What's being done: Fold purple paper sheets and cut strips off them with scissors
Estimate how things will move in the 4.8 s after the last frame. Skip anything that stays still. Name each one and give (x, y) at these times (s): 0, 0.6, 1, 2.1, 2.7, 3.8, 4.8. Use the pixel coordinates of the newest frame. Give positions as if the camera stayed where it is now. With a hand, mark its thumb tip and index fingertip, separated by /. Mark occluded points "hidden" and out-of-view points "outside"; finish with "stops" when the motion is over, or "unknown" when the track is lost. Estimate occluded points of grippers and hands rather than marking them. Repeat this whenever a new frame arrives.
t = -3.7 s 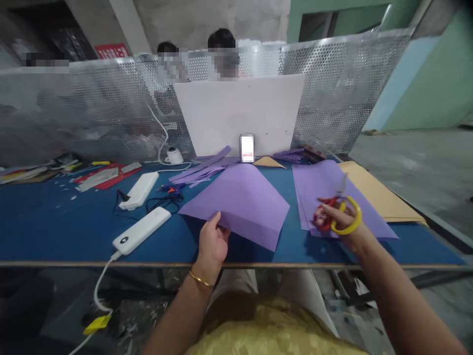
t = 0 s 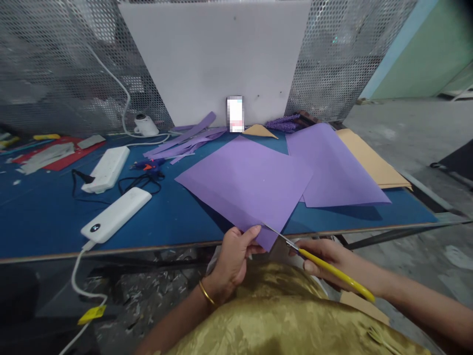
red and yellow scissors: (313, 257) (305, 253) (300, 250) (296, 242) (291, 240) (282, 233) (280, 234)
left hand: (265, 226)/(262, 227) (263, 227)/(263, 229) (263, 228)/(263, 232) (258, 225)/(259, 230) (257, 224)/(258, 227) (259, 226)/(262, 234) (251, 222)/(252, 228)

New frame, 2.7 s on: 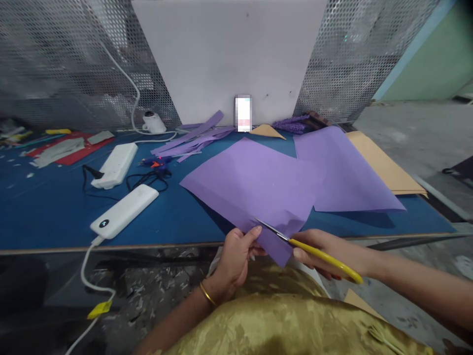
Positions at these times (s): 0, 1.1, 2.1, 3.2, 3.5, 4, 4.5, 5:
red and yellow scissors: (302, 246) (292, 237) (290, 238) (284, 232) (288, 232) (286, 232) stops
purple paper strip: hidden hidden (282, 261) (284, 262) (286, 254) (286, 256) (292, 258) (292, 257)
left hand: (266, 227)/(266, 230) (268, 229)/(270, 236) (260, 224)/(260, 230) (260, 225)/(262, 232) (242, 218)/(239, 223) (242, 220)/(241, 225) (247, 223)/(246, 231) (246, 222)/(246, 228)
right hand: (288, 258)/(295, 263) (279, 248)/(289, 254) (277, 249)/(291, 253) (270, 243)/(286, 248) (273, 245)/(297, 246) (275, 245)/(287, 250) (270, 242)/(284, 246) (270, 243)/(285, 245)

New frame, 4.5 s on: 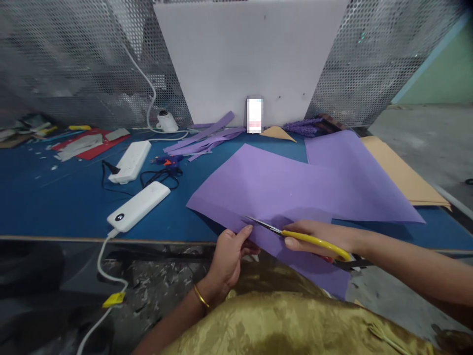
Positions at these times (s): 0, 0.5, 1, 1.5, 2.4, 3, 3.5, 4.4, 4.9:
red and yellow scissors: (295, 235) (294, 235) (294, 237) (288, 234) (288, 234) (281, 232) stops
purple paper strip: (303, 264) (302, 264) (302, 265) (304, 267) (306, 267) (305, 268) (305, 269) (303, 268) (282, 258)
left hand: (258, 226)/(255, 233) (257, 225)/(255, 230) (257, 225)/(256, 230) (261, 229)/(259, 238) (251, 225)/(248, 234) (253, 226)/(252, 237) (253, 226)/(251, 237) (235, 218)/(234, 217) (237, 220)/(237, 219)
right hand: (281, 247)/(294, 251) (281, 248)/(295, 250) (279, 250)/(299, 252) (273, 247)/(292, 251) (274, 248)/(294, 248) (268, 246)/(285, 245) (267, 244)/(279, 247) (268, 249)/(288, 248) (262, 248)/(284, 246)

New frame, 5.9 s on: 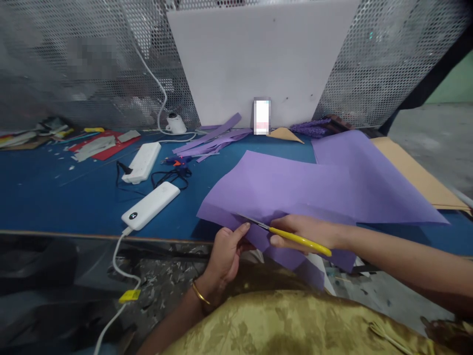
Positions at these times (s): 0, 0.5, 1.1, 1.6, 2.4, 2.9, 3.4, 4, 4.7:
red and yellow scissors: (281, 233) (282, 231) (281, 231) (277, 231) (275, 230) (270, 227) (267, 225) (264, 228) (253, 225)
purple paper strip: (279, 253) (277, 251) (276, 251) (274, 251) (273, 252) (266, 248) (264, 247) (258, 246) (252, 245)
left hand: (255, 224)/(256, 226) (242, 218)/(243, 225) (241, 217)/(241, 220) (244, 218)/(242, 223) (232, 214)/(231, 214) (232, 211)/(231, 212) (232, 212)/(232, 211) (224, 211)/(223, 207) (222, 212)/(222, 211)
right hand: (264, 246)/(284, 245) (266, 243)/(285, 244) (265, 245)/(287, 245) (260, 243)/(279, 245) (257, 244)/(277, 243) (254, 239)/(271, 238) (250, 238)/(270, 237) (249, 240)/(268, 239) (237, 238)/(256, 239)

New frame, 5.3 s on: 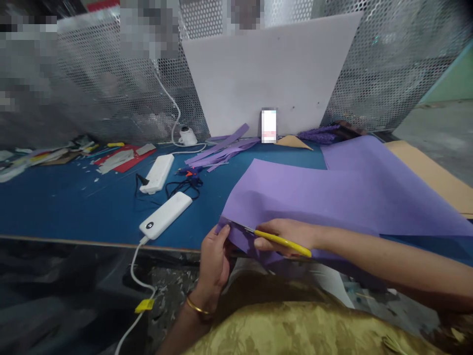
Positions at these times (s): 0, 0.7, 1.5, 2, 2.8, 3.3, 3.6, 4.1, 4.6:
purple paper sheet: (301, 202) (302, 202) (295, 212) (295, 212) (295, 212) (294, 207) (289, 196) (275, 154) (269, 198)
red and yellow scissors: (266, 236) (264, 233) (325, 192) (317, 196) (365, 166) (379, 179) stops
purple paper strip: (265, 257) (266, 257) (253, 135) (238, 143) (217, 154) stops
left hand: (234, 224)/(234, 220) (237, 223)/(237, 219) (228, 124)/(229, 126) unknown
right hand: (248, 250)/(264, 251) (247, 245)/(263, 248) (324, 169)/(305, 186) (315, 179)/(296, 193) (357, 166)/(366, 166) (349, 232)/(344, 205) (344, 254)/(345, 227) (324, 243)/(329, 224) (333, 231)/(316, 220)

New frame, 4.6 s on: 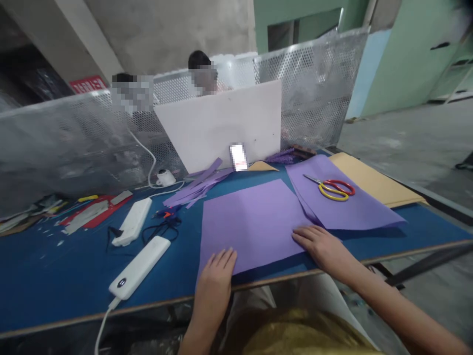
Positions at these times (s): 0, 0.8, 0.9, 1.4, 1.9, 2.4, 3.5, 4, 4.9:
left hand: (223, 269)/(237, 252) (249, 267)/(253, 258) (252, 265)/(255, 258) (244, 257)/(247, 263) (227, 256)/(227, 262) (213, 259)/(212, 265) (212, 252)/(206, 258) (222, 263)/(238, 253) (290, 307)/(283, 249)
right hand: (304, 244)/(288, 237) (248, 225)/(245, 217) (265, 266)/(256, 249) (297, 244)/(296, 248) (302, 242)/(299, 241) (307, 239)/(309, 239) (307, 238)/(310, 233) (308, 238)/(309, 229) (312, 237)/(318, 228)

